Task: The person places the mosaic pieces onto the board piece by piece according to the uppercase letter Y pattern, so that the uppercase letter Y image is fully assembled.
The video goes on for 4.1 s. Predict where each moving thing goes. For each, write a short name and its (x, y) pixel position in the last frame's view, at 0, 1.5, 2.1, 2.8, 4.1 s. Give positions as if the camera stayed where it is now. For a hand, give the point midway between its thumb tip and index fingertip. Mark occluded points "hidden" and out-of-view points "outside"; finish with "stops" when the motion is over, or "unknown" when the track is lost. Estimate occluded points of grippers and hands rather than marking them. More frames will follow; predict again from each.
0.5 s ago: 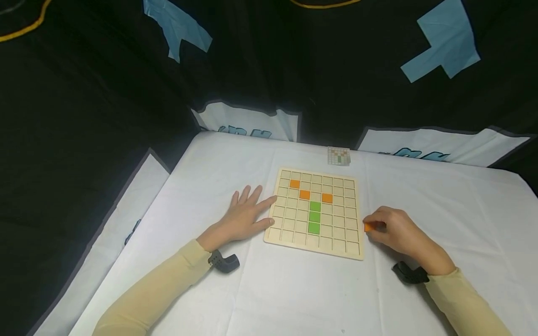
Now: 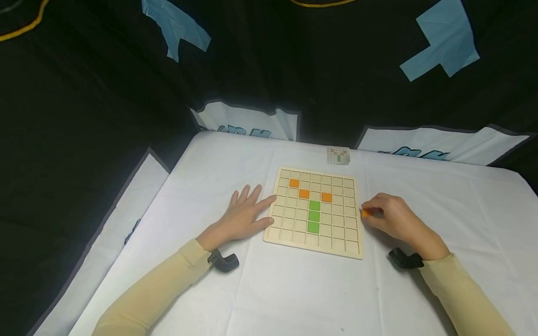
orange square mosaic tile: (366, 214) (337, 189) stops
right hand: (355, 213) (329, 187) stops

